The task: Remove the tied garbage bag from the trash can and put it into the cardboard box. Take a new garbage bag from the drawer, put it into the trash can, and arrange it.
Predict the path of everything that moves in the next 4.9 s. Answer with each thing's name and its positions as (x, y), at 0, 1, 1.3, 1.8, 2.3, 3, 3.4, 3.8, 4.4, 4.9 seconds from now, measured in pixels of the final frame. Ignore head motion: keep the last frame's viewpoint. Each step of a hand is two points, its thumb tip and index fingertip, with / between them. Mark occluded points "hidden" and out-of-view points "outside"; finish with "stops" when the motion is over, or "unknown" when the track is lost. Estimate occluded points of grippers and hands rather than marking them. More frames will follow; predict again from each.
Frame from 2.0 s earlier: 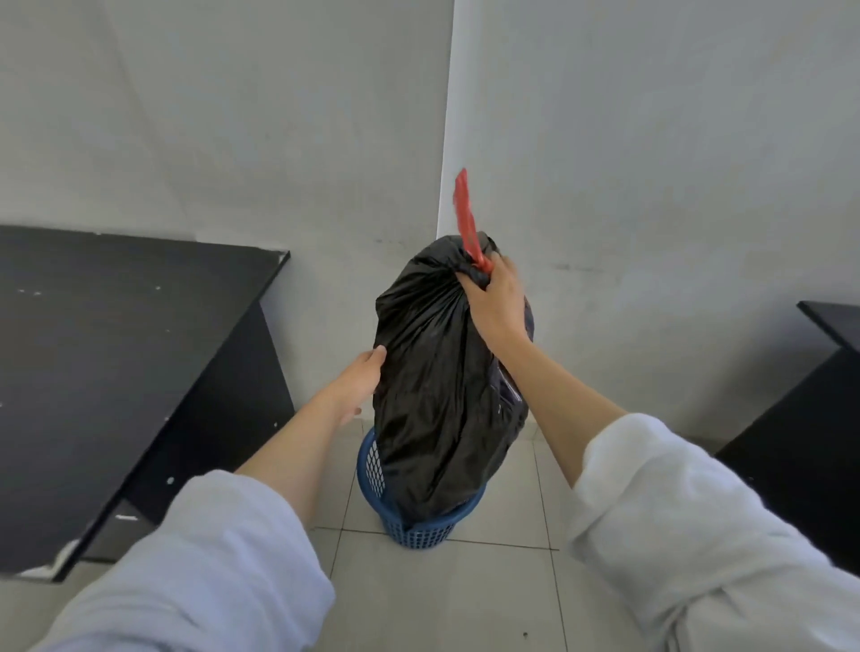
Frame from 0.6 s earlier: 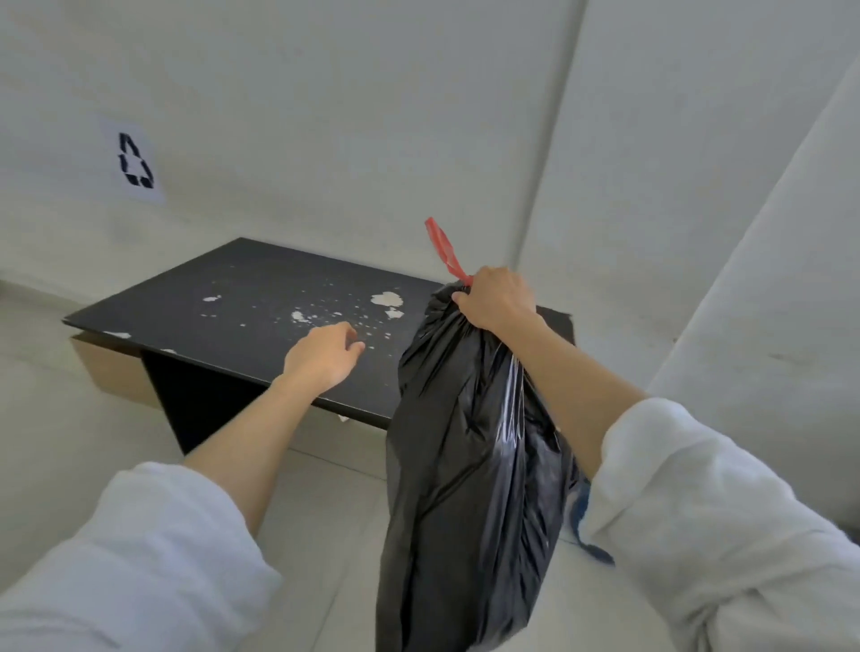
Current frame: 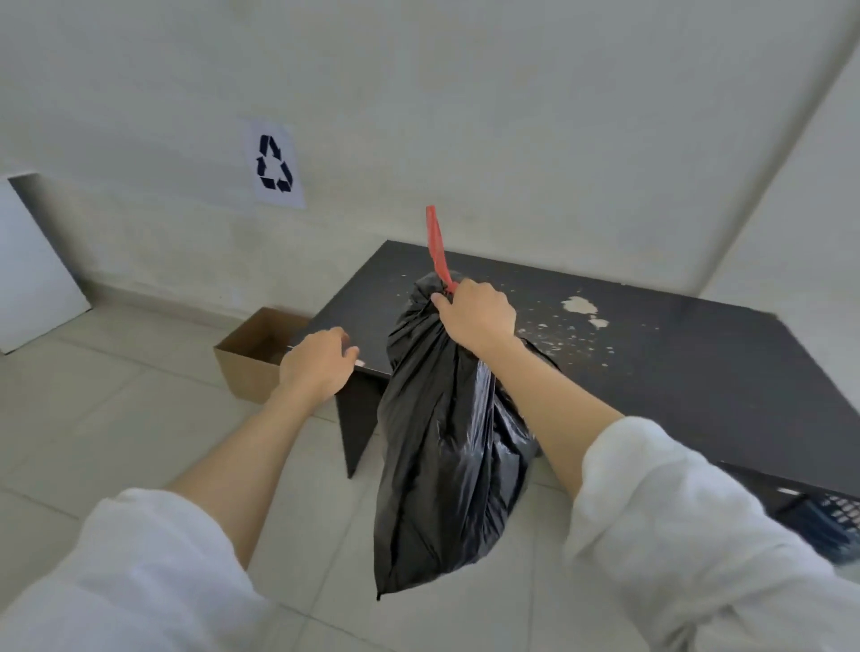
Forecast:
tied full black garbage bag: (450, 437) (195, 270) (224, 230) (239, 299) (261, 329) (259, 314) (259, 314) (259, 314) hidden hidden
left hand: (351, 341)/(342, 335) (172, 259)/(177, 264) (197, 249)/(200, 255) (226, 315)/(225, 316) (231, 335)/(235, 322) (226, 277)/(233, 275) (246, 191)/(258, 191) (369, 240)/(378, 240) (654, 408)/(654, 401) (693, 464)/(672, 441)
right hand: (437, 289)/(457, 302) (221, 223)/(236, 241) (243, 203)/(250, 216) (247, 279)/(252, 288) (251, 326)/(272, 322) (250, 290)/(263, 291) (269, 206)/(283, 209) (397, 249)/(415, 251) (716, 430)/(718, 439) (755, 488)/(757, 460)

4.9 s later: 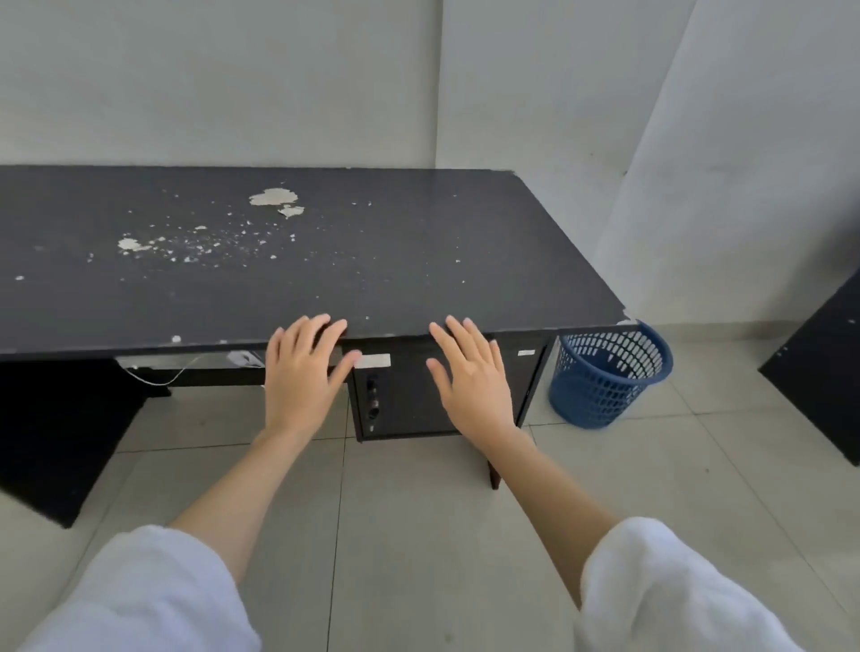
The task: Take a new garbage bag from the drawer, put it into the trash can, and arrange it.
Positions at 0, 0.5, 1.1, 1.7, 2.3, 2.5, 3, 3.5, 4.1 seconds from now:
empty black garbage bag: hidden hidden hidden hidden (556, 361) (556, 361) (500, 363) (489, 373) (477, 366)
black desk drawer with lock: hidden (459, 344) (456, 331) (468, 380) (480, 409) (480, 407) (477, 413) stops
left hand: (352, 349)/(337, 327) (379, 338)/(355, 320) (376, 337)/(354, 321) (364, 338)/(357, 314) (487, 368)/(480, 361) (526, 372)/(514, 352) (454, 388)/(438, 378) (460, 366)/(449, 371) (461, 378)/(445, 343)
right hand: (433, 355)/(436, 319) (452, 365)/(459, 353) (452, 322)/(469, 324) (472, 384)/(478, 389) (478, 418)/(487, 430) (474, 422)/(492, 431) (470, 422)/(487, 431) (531, 400)/(542, 389) (510, 357)/(519, 360)

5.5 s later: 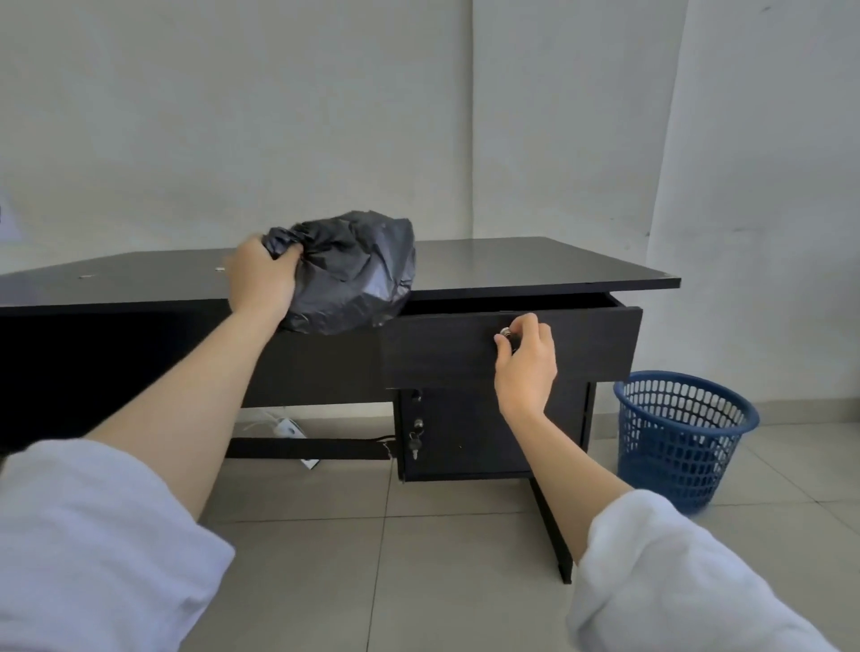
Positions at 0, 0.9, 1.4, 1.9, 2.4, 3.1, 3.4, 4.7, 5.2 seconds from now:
empty black garbage bag: (347, 272) (369, 308) (407, 391) (417, 397) (438, 362) (582, 87) (806, 92) (711, 353) (689, 370)
black desk drawer with lock: (511, 347) (510, 329) (505, 326) (501, 325) (500, 320) hidden hidden hidden hidden
left hand: (294, 238)/(285, 259) (328, 270)/(304, 279) (383, 347)/(361, 358) (393, 343)/(371, 364) (407, 317)/(401, 336) (578, 19)/(570, 35) (799, 14)/(745, 69) (728, 354)/(699, 348) (691, 359)/(655, 357)
right hand: (503, 333)/(509, 329) (520, 329)/(515, 323) (525, 316)/(518, 313) (518, 314)/(516, 313) (510, 310)/(515, 316) (600, 88)/(604, 130) (815, 83)/(815, 102) (711, 346)/(703, 352) (694, 368)/(692, 365)

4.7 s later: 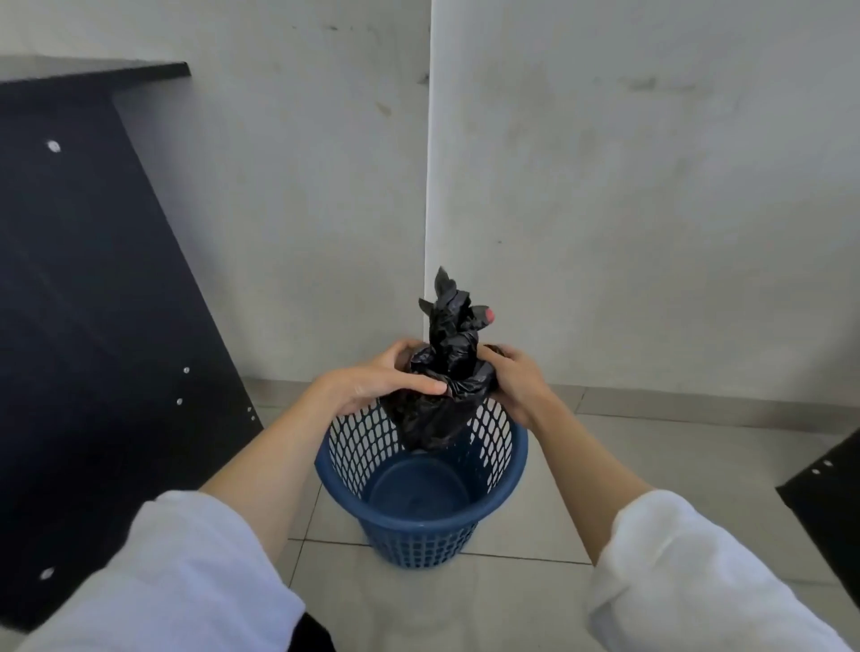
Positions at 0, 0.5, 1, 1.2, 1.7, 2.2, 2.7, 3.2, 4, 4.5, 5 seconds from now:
empty black garbage bag: (446, 370) (438, 381) (394, 430) (387, 412) (387, 400) (385, 410) (411, 380) (426, 309) (412, 405) (419, 369) (419, 404)
left hand: (447, 390)/(439, 352) (432, 367)/(407, 341) (381, 372)/(379, 387) (384, 353)/(392, 367) (309, 334)/(316, 343) (367, 324)/(381, 336) (362, 322)/(358, 349) (338, 190)/(339, 216) (367, 333)/(362, 348) (326, 274)/(328, 321) (303, 331)/(259, 324)
right hand: (471, 348)/(466, 353) (454, 376)/(463, 366) (447, 396)/(450, 403) (399, 351)/(403, 377) (436, 431)/(457, 431) (379, 357)/(392, 355) (504, 366)/(494, 364) (515, 202)/(515, 219) (457, 343)/(458, 341) (535, 319)/(523, 321) (506, 358)/(486, 368)

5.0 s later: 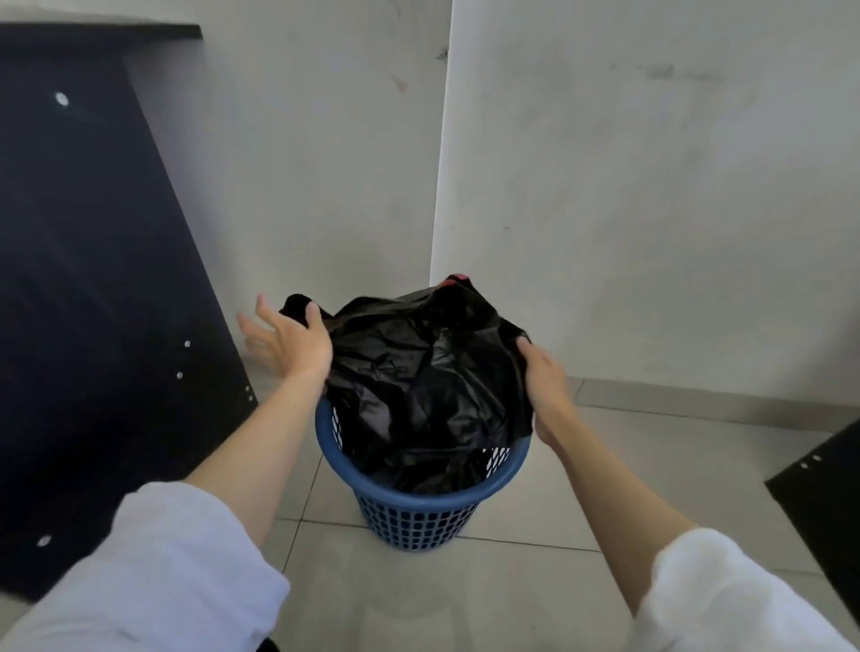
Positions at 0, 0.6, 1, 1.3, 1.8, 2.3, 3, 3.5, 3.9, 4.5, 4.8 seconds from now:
empty black garbage bag: (427, 383) (414, 387) (414, 407) (413, 401) (430, 441) (428, 434) (421, 427) (427, 431) (417, 430) (432, 420) (434, 419)
left hand: (312, 305)/(266, 297) (359, 391)/(358, 390) (329, 429)/(336, 401) (328, 419)/(336, 404) (323, 505)/(331, 487) (340, 455)/(337, 449) (298, 414)/(293, 413) (324, 406)/(314, 417) (367, 394)/(360, 393) (352, 376)/(338, 403) (382, 351)/(376, 340)
right hand: (516, 339)/(495, 349) (517, 388)/(505, 403) (523, 431)/(498, 419) (526, 438)/(515, 416) (531, 462)/(527, 465) (510, 420)/(507, 446) (507, 412)/(512, 385) (517, 407)/(535, 415) (438, 413)/(437, 411) (455, 354)/(470, 341) (469, 365)/(476, 333)

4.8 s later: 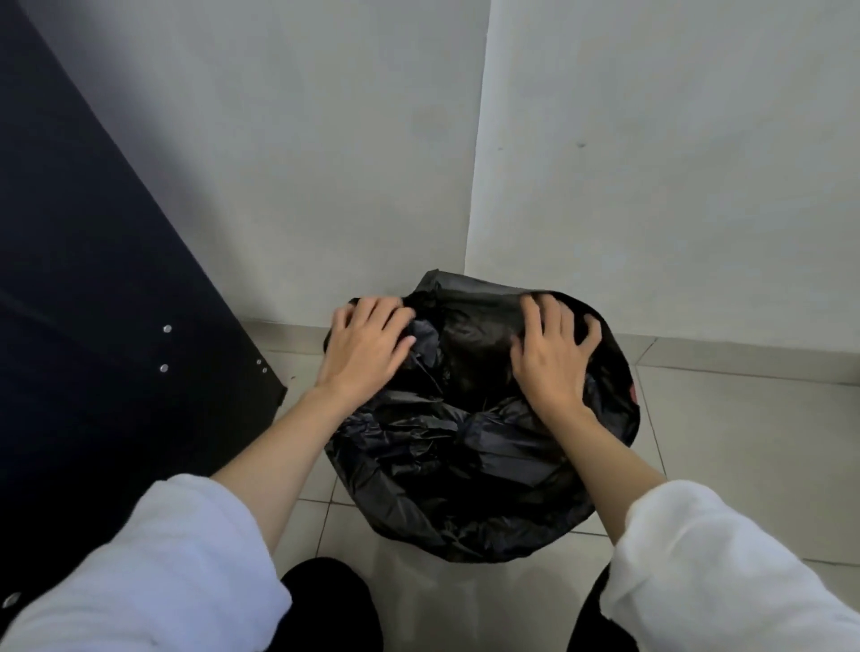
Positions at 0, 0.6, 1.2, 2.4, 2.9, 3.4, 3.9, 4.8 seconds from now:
empty black garbage bag: (477, 417) (464, 434) (463, 442) (468, 453) (495, 440) (495, 430) (496, 435) (488, 417)
left hand: (408, 333)/(401, 315) (398, 305)/(394, 318) (378, 300)/(376, 324) (363, 480)/(357, 465) (409, 477)/(416, 465) (422, 467)/(405, 466) (478, 538)/(453, 516) (449, 454)/(427, 457)
right hand: (521, 343)/(531, 302) (539, 313)/(536, 305) (527, 313)/(554, 321) (571, 501)/(578, 488) (594, 471)/(614, 466) (564, 467)/(585, 449) (545, 533)/(573, 518) (556, 531)/(563, 519)

